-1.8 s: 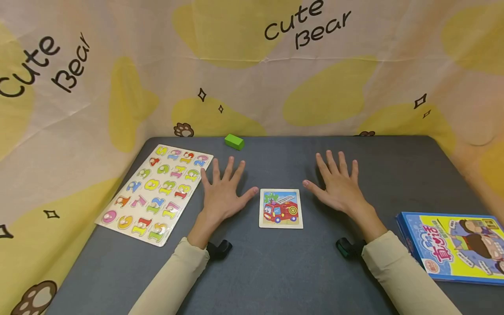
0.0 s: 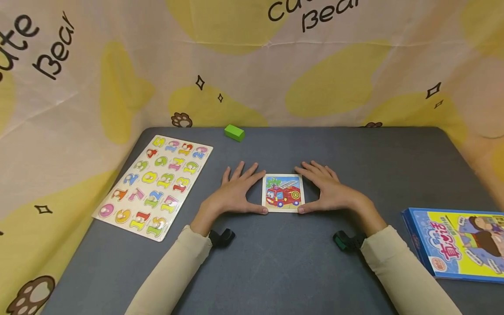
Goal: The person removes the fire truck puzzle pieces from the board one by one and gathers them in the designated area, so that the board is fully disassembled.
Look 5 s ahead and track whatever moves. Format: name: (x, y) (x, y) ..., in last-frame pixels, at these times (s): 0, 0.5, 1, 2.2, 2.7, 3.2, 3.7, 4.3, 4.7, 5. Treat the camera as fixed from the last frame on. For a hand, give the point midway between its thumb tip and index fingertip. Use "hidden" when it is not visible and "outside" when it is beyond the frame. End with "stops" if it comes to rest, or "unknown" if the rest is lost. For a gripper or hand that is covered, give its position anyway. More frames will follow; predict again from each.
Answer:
left hand: (264, 191) (278, 213) unknown
right hand: (294, 188) (296, 186) (291, 183) (269, 182) stops

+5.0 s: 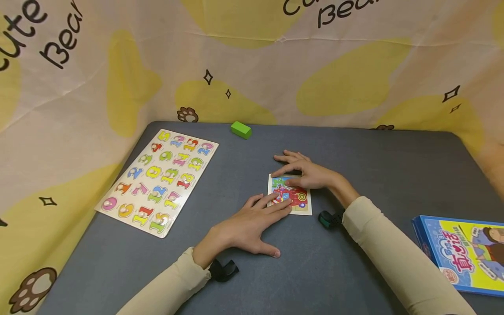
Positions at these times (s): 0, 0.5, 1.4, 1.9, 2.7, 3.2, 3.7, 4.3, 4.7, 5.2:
blue and green corner jigsaw piece: (277, 182) (277, 182) (278, 182) (280, 176) (288, 147) (287, 145) (285, 140) stops
right hand: (277, 180) (276, 180) (274, 183) (276, 177) (285, 146) (288, 143) (288, 138) stops

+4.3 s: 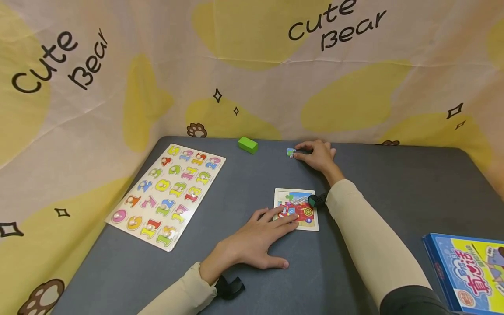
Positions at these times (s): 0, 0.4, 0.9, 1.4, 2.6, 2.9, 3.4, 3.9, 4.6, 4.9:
right hand: (293, 151) (293, 152) (294, 150) (298, 152) (292, 196) stops

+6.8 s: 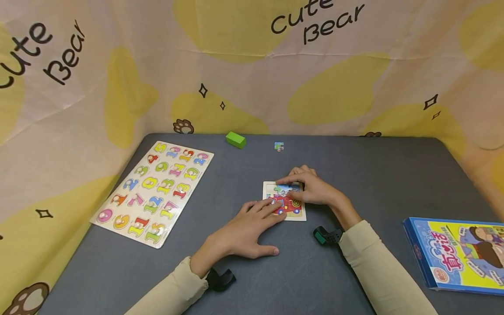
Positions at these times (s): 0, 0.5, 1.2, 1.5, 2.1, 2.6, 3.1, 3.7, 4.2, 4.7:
blue jigsaw piece with green tab: (283, 188) (283, 187) (291, 170) (294, 159) (297, 152) (298, 148) stops
right hand: (280, 191) (279, 190) (288, 170) (292, 159) (294, 151) (298, 146) stops

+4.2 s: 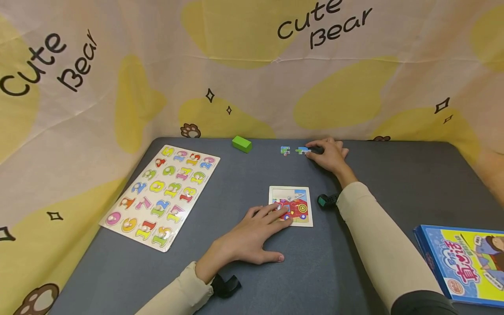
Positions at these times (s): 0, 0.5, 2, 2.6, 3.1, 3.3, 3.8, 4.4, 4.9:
right hand: (305, 149) (306, 148) (297, 197) (298, 200) (298, 201) (298, 201) (297, 200) stops

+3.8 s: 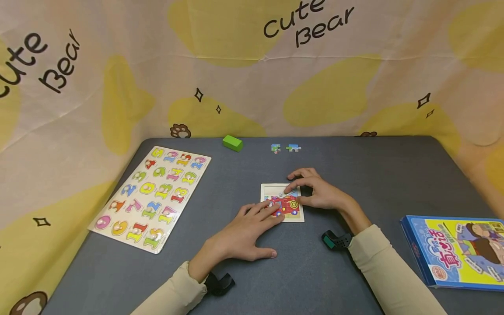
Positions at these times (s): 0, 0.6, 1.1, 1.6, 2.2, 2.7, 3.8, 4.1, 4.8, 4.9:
blue corner jigsaw piece with ladder: (294, 192) (294, 192) (293, 191) (293, 190) (293, 188) (303, 174) (312, 153) stops
right hand: (288, 197) (287, 195) (287, 193) (287, 193) (288, 189) (299, 173) (312, 152) stops

